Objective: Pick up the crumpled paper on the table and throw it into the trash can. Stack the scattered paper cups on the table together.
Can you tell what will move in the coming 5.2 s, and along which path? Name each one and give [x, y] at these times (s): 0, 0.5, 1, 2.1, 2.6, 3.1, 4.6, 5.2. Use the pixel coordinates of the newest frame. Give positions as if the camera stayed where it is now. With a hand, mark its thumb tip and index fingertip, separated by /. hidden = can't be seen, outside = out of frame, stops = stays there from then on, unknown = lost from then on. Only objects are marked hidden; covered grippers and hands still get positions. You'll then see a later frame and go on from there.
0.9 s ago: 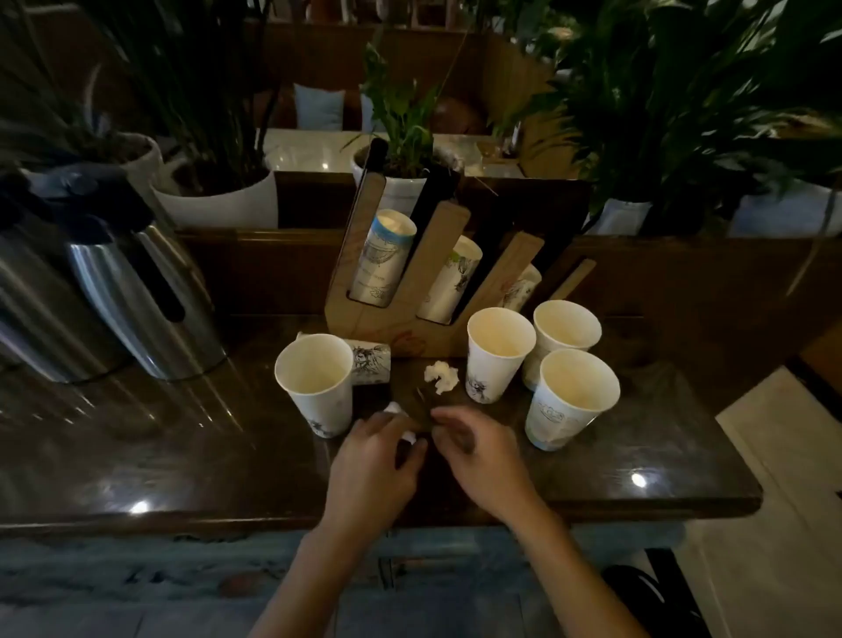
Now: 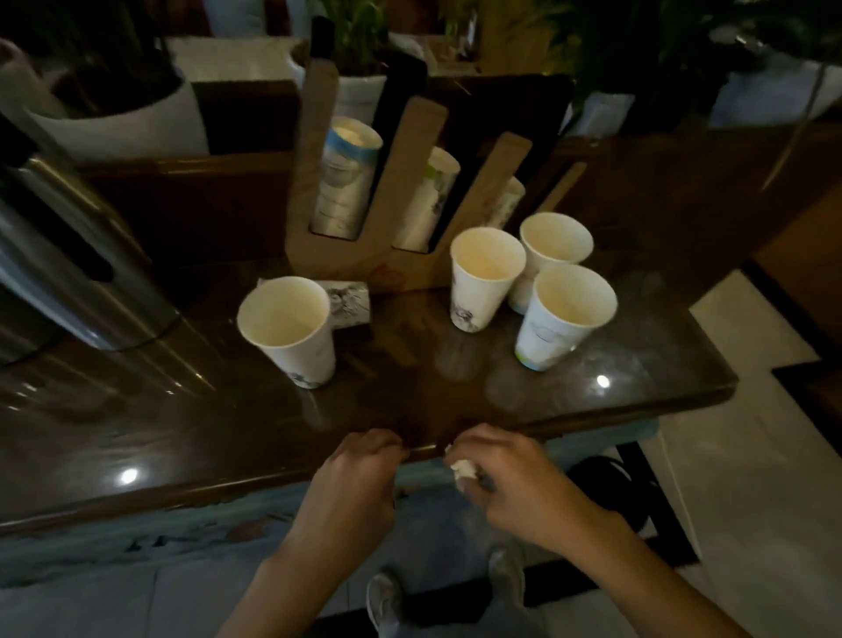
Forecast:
crumpled white paper: [545, 464] [619, 513] hidden [618, 479] hidden hidden hidden hidden
crumpled white paper: [463, 471] [678, 518] [680, 512] [619, 488] hidden hidden hidden hidden
white paper cup with sketch print: [339, 304] [339, 304] [339, 304] [339, 304] [339, 304] [339, 304] [378, 338] [387, 336]
white paper cup with green-marked base: [292, 332] [292, 332] [292, 332] [292, 332] [292, 332] [292, 332] [381, 242] [385, 300]
left hand: [385, 472]/[413, 455] [609, 511]/[613, 509] [641, 497]/[638, 504] unknown
right hand: [461, 480]/[445, 465] [660, 540]/[660, 534] [670, 519]/[664, 518] [626, 618]/[621, 614] unknown

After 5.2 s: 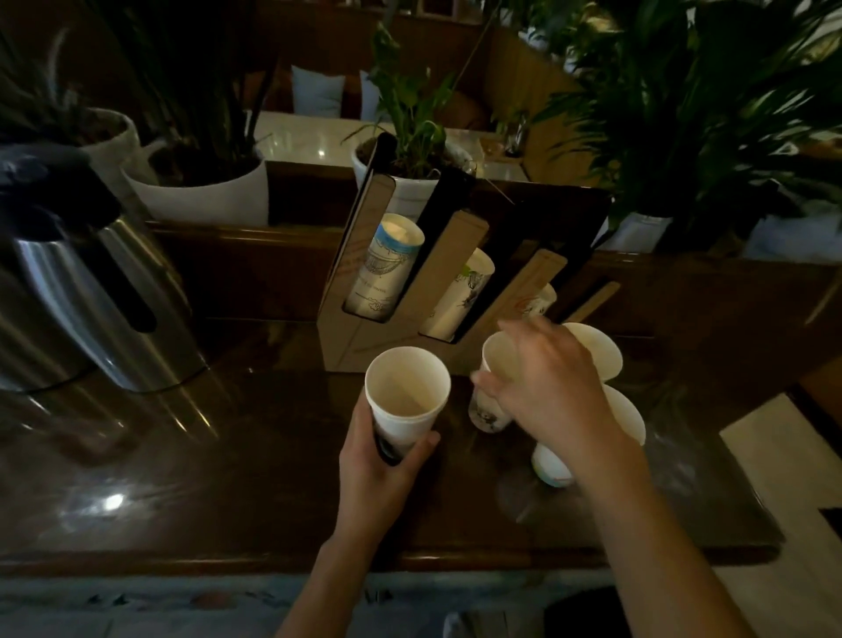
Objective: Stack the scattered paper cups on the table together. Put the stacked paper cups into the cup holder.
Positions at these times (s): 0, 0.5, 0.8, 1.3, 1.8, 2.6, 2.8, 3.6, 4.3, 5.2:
white paper cup with sketch print: [403, 425] [404, 424] [401, 423] [414, 427] [420, 421] [427, 426] [426, 425] [412, 405] [460, 366] [503, 131]
white paper cup with black drawing: [497, 380] [435, 333] [409, 387] [420, 391] [420, 402] hidden hidden hidden hidden hidden
white paper cup with blue-green base: [587, 439] [587, 439] [587, 439] [579, 446] [451, 327] [434, 385] [434, 384] hidden hidden hidden
white paper cup with blue-green base: [592, 357] [592, 357] [592, 357] [592, 357] [592, 357] [562, 370] [567, 318] [460, 397] hidden hidden
left hand: [437, 438]/[382, 375] [435, 438]/[382, 376] [432, 438]/[382, 379] [448, 445]/[396, 378] [454, 439]/[405, 375] [464, 443]/[412, 376] [465, 441]/[412, 377] [438, 441]/[400, 362] [461, 454]/[415, 349] [384, 416]/[357, 368]
right hand: [472, 366]/[494, 320] [447, 359]/[432, 319] [415, 428]/[389, 392] [549, 439]/[587, 362] [422, 346]/[470, 255] [534, 365]/[565, 311] [572, 296]/[604, 245] [434, 431]/[444, 350] [448, 373]/[510, 294] [536, 73]/[582, 48]

